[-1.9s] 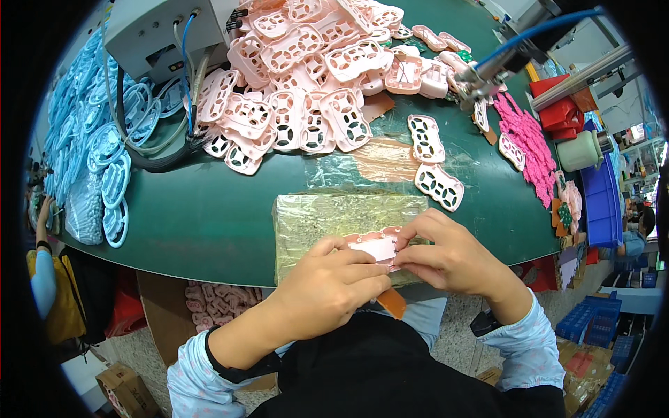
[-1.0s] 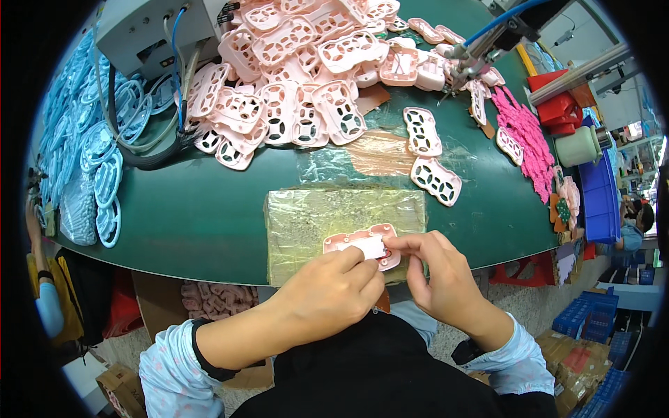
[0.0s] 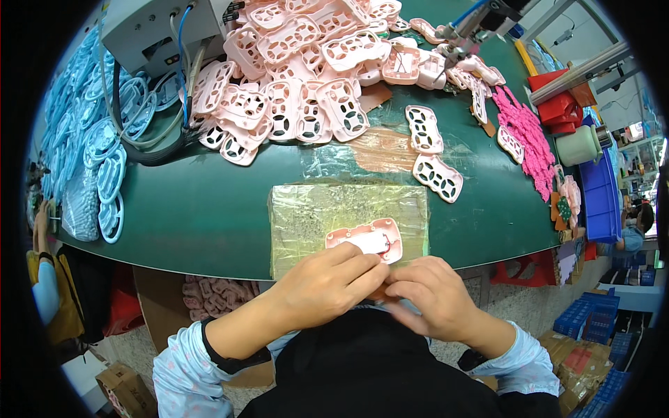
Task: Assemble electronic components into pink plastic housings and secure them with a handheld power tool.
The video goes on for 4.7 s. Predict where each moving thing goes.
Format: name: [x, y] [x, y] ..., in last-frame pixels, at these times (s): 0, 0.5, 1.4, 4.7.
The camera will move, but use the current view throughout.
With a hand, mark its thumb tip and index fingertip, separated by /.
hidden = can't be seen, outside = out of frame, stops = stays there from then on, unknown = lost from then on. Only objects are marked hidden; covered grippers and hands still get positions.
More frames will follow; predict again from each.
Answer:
pink plastic housing base: [365, 241] [363, 256] [367, 251] [367, 249]
green circuit board with brown back: [380, 293] [361, 250] [370, 245] [365, 245]
power screwdriver with blue hose: [489, 21] [489, 21] [541, 33] hidden
left hand: [361, 288]/[378, 268] [353, 286]/[356, 242] [353, 289]/[375, 261] [356, 270]/[348, 233]
right hand: [391, 302]/[392, 281] [386, 246]/[377, 228] unknown

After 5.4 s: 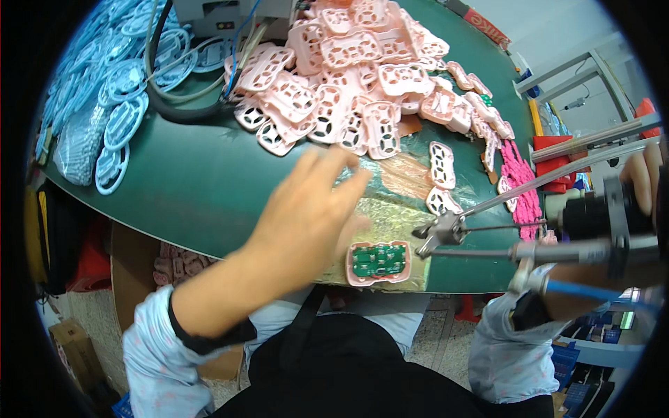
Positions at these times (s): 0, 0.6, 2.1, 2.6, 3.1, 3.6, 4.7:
power screwdriver with blue hose: [585, 219] [552, 108] stops
pink perforated housing cover: [382, 130] [367, 120] [337, 247] [398, 237] [392, 296] [394, 295] [441, 239]
magenta button pad: hidden hidden hidden [429, 235] [392, 286] [389, 292] [437, 236]
left hand: [359, 218]/[372, 174] [357, 128]/[358, 117] [343, 244]/[348, 224] [374, 209]/[402, 211] [397, 298]/[415, 277] [405, 306]/[420, 281] [365, 287]/[371, 221]

